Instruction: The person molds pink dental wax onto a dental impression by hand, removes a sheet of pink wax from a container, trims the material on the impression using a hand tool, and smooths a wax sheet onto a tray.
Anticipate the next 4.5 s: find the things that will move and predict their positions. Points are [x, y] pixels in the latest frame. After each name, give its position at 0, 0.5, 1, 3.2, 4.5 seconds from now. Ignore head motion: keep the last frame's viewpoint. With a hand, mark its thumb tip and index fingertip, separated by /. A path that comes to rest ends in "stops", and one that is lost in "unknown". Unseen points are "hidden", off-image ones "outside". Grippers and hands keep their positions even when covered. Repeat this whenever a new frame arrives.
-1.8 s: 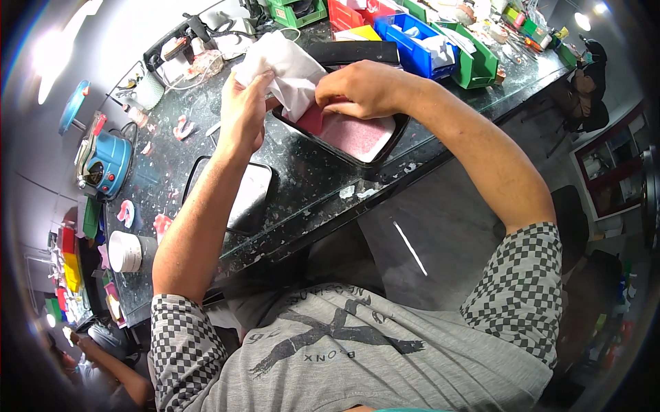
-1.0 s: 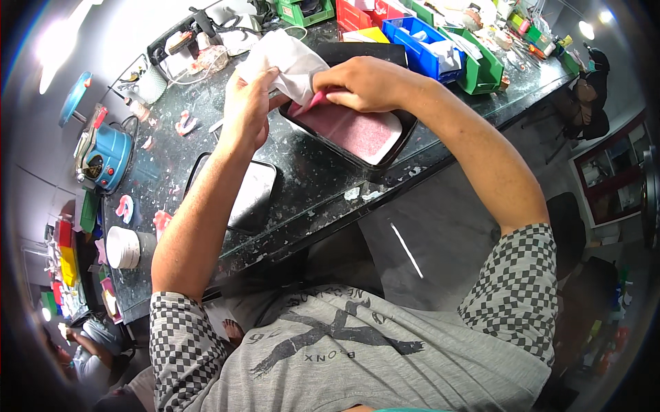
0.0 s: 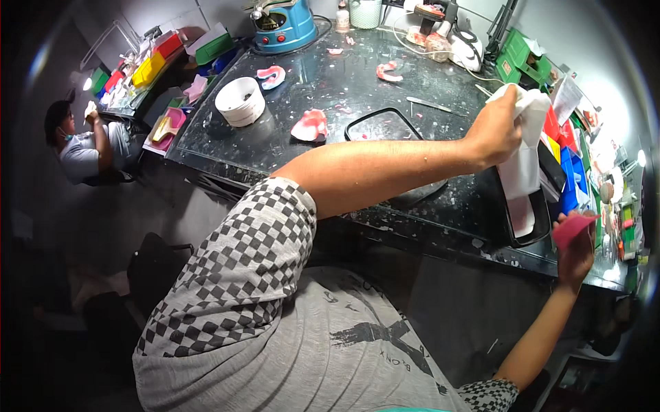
white paper sheet: [526, 144] [540, 203] [524, 203] [521, 184] [521, 184]
pink wax sheet: [571, 230] [562, 241] [527, 271] [402, 184] [402, 184]
left hand: [516, 120]/[515, 98] [518, 188]/[520, 172] [509, 196]/[515, 185] unknown
right hand: [586, 228]/[583, 206] [579, 228]/[574, 212] [526, 238]/[519, 228] [377, 134]/[375, 129] [400, 139]/[396, 131]

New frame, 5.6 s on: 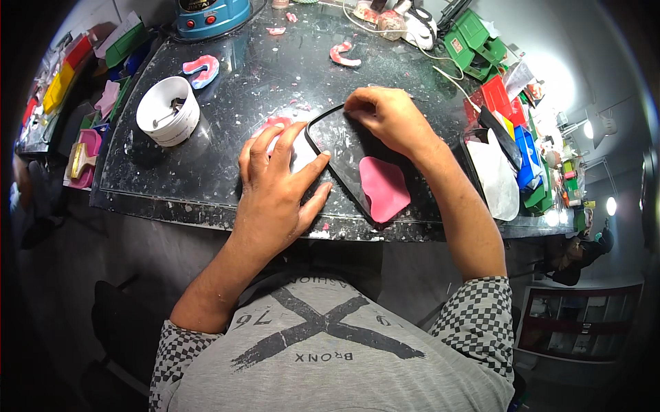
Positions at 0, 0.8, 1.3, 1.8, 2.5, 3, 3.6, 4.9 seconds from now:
left hand: [322, 185]/[326, 158] [321, 188]/[325, 159] [318, 186]/[321, 158] [298, 209]/[306, 181] [294, 278]/[298, 272] [280, 252]/[275, 231] [258, 204]/[253, 190] unknown
right hand: [353, 113]/[349, 104] [322, 144]/[318, 134] [449, 104]/[447, 98] [475, 132]/[475, 129] [339, 312]/[315, 292] [332, 251]/[339, 237] [339, 250]/[346, 234] [336, 308]/[324, 284]

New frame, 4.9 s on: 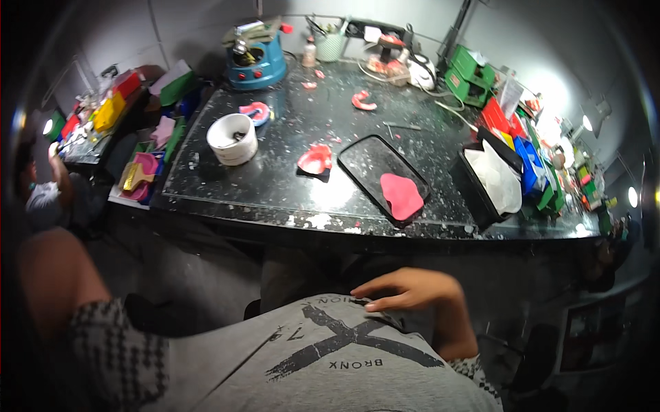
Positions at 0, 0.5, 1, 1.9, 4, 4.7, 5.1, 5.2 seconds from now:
right hand: [369, 304]/[358, 289] [375, 110]/[367, 106] [371, 116]/[369, 108] [398, 108]/[396, 102] [384, 107]/[393, 117] [392, 104]/[409, 121] stops

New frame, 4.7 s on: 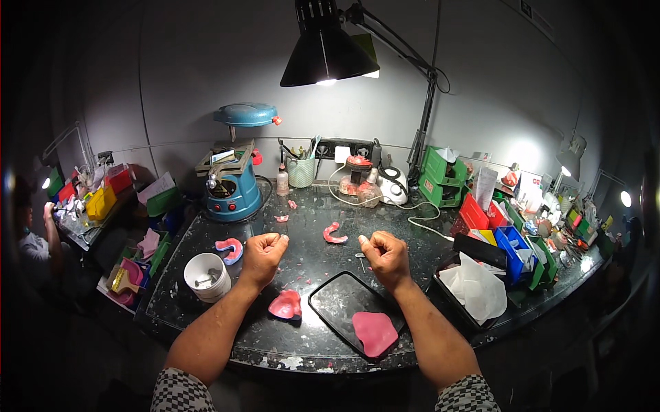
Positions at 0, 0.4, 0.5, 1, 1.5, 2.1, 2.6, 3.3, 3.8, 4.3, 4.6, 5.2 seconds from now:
dental cast covered in pink wax: [286, 305] [286, 305] [286, 305] [286, 305] [286, 305] [286, 305] [301, 273] [324, 259] [319, 264] [305, 255] stops
metal wax knife: [372, 257] [372, 257] [372, 257] [372, 257] [372, 257] [372, 257] [372, 257] [372, 257] [372, 257] [372, 255] [372, 254] [380, 229]
left hand: [286, 236]/[268, 254] [285, 237]/[267, 255] [285, 236]/[267, 255] [287, 238]/[269, 257] [292, 246]/[271, 262] [301, 283]/[297, 267] [300, 269]/[300, 259] [321, 267]/[322, 251] [315, 260]/[319, 253] [298, 240]/[306, 246] [296, 241]/[306, 243] [291, 240]/[315, 249]
right hand: [360, 239]/[379, 254] [359, 241]/[378, 255] [358, 241]/[377, 255] [361, 241]/[378, 255] [347, 254]/[363, 262] [353, 281]/[357, 276] [322, 283]/[325, 256] [333, 262]/[331, 239] [334, 259]/[330, 239] [353, 247]/[351, 240] [379, 253]/[376, 244] [378, 224]/[382, 220]

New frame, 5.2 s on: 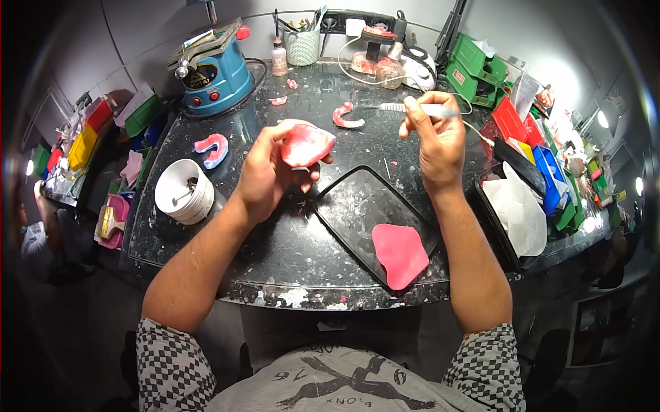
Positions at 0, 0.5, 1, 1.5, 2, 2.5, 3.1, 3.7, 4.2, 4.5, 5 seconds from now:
dental cast covered in pink wax: [305, 144] [307, 149] [293, 154] [304, 167] [306, 167] [306, 161] [313, 171] [309, 163] [308, 178] [305, 180] [303, 175]
metal wax knife: [418, 109] [377, 170] [377, 182] [373, 197] [375, 199] [376, 205] [381, 197] [379, 198] [386, 203] [388, 206] [396, 204]
left hand: [286, 124]/[320, 135] [307, 146]/[308, 123] [319, 151]/[314, 132] [320, 168]/[316, 143] [321, 169]/[315, 144] [313, 156]/[314, 149] [305, 155]/[318, 147] [308, 146]/[320, 139] [289, 141]/[329, 141] [284, 142]/[335, 140] [280, 129]/[340, 136]
right hand: [409, 104]/[413, 100] [349, 164]/[349, 142] [340, 166]/[336, 147] [339, 181]/[335, 164] [338, 183]/[336, 166] [332, 182]/[338, 167] [335, 180]/[342, 164] [332, 181]/[340, 166] [323, 186]/[336, 167] [322, 186]/[335, 169] [321, 185]/[340, 167]

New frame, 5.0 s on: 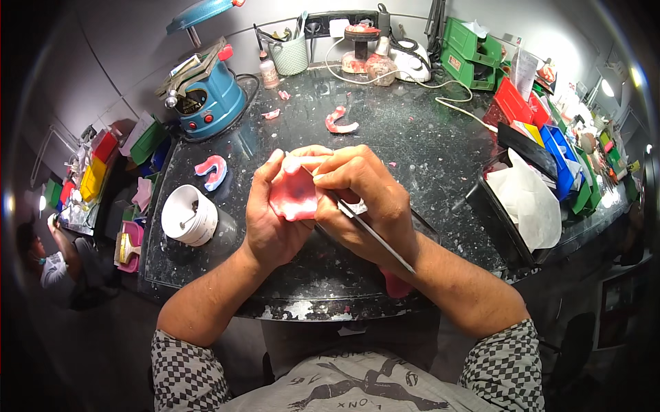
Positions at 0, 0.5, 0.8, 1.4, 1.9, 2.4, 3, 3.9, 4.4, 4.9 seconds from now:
dental cast covered in pink wax: [294, 191] [301, 174] [295, 184] [297, 186] [296, 189] [297, 190] [296, 190] [298, 189] stops
metal wax knife: [363, 224] [362, 199] [356, 212] [357, 213] [359, 214] [360, 212] [359, 212] [359, 210] [357, 212] [355, 214]
left hand: [265, 147]/[326, 146] [268, 145]/[315, 152] [265, 152]/[309, 156] [265, 156]/[305, 154] [259, 156]/[303, 152] [265, 158]/[305, 154] [263, 157]/[301, 152] [268, 159]/[302, 152] [286, 172]/[298, 153] [266, 159]/[300, 158]
right hand: [310, 199]/[325, 180] [325, 177]/[327, 159] [315, 192]/[315, 173] [315, 194]/[316, 176] [316, 195]/[316, 178] [317, 194]/[314, 179] [317, 194]/[314, 179] [317, 191]/[319, 179] stops

